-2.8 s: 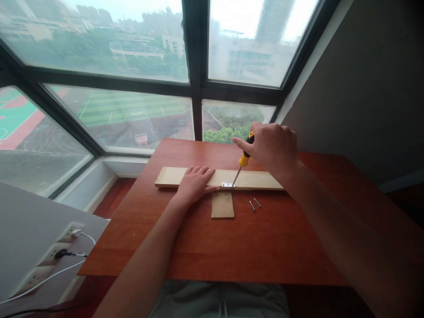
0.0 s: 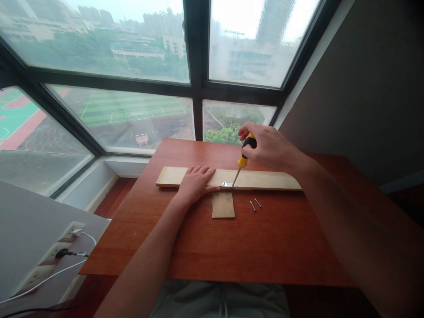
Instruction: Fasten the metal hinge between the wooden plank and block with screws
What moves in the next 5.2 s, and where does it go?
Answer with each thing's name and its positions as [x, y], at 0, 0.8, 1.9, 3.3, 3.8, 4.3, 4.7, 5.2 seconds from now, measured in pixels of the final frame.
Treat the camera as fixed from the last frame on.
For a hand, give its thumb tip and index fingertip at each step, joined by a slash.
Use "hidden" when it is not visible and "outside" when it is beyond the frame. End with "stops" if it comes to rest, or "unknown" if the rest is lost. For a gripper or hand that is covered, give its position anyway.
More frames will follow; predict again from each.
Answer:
right hand: [245, 147]/[240, 139] [242, 145]/[242, 139] [242, 144]/[241, 134] [241, 144]/[241, 129] [243, 145]/[241, 130] [244, 147]/[241, 127] [242, 145]/[241, 129] [243, 145]/[243, 133]

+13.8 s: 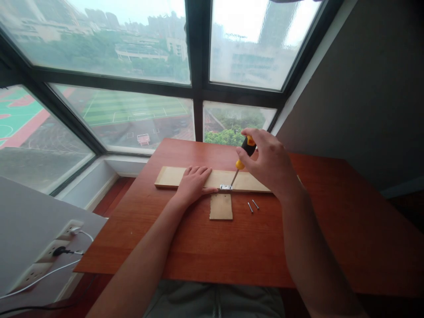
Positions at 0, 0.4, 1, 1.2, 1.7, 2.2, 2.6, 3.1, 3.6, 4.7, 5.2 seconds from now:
right hand: [242, 150]/[240, 135] [246, 153]/[239, 135] [238, 146]/[247, 136] [240, 146]/[248, 139] [245, 150]/[237, 137] [241, 152]/[242, 138] [238, 153]/[246, 144] [239, 153]/[247, 145] [244, 149]/[244, 134] stops

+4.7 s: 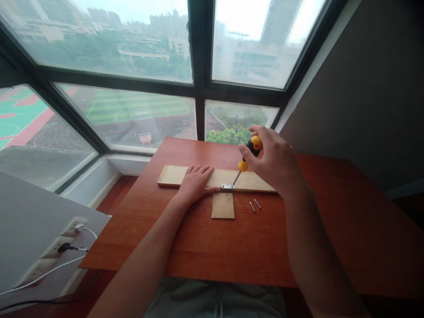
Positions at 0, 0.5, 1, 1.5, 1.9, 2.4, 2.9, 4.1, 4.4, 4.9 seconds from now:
yellow and black screwdriver: [245, 162] [245, 160] [246, 161] [246, 161] [245, 160] [243, 160] [242, 155] [254, 180] [260, 184] [260, 182]
right hand: [246, 148]/[248, 131] [246, 149]/[247, 132] [245, 149]/[247, 135] [246, 146]/[249, 134] [246, 149]/[248, 134] [249, 149]/[247, 135] [241, 144]/[249, 139] [232, 181]/[237, 182] [233, 185]/[236, 185] [238, 184]/[235, 184]

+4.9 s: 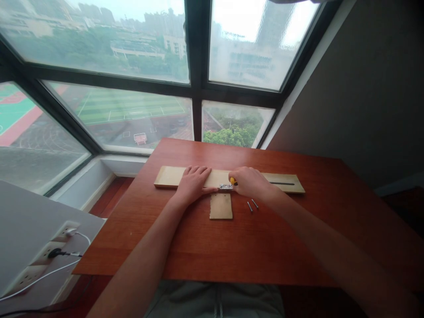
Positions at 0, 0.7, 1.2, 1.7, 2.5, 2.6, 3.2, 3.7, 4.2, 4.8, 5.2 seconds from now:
yellow and black screwdriver: [258, 182] [280, 204] [282, 205] [282, 203] [258, 187] [255, 186] [247, 178] [271, 194] [283, 199] [281, 200] [276, 204]
silver screw: [230, 182] [252, 204] [253, 204] [255, 203] [255, 204] [255, 204] [255, 204] [255, 204] [255, 204] [257, 203] [251, 202]
silver screw: [223, 186] [223, 186] [223, 186] [223, 186] [223, 186] [223, 186] [233, 192] [245, 199] [249, 200] stops
silver screw: [250, 207] [250, 207] [250, 207] [250, 207] [250, 207] [250, 207] [250, 207] [250, 207] [250, 207] [247, 206] [241, 203]
right hand: [236, 184]/[233, 184] [258, 204]/[256, 207] [261, 205]/[258, 207] [261, 204]/[257, 205] [232, 186]/[236, 187] [223, 186]/[230, 186] [221, 186]/[222, 182] [253, 195]/[251, 197] [262, 198]/[261, 202] [261, 200]/[259, 201] [255, 204]/[254, 203]

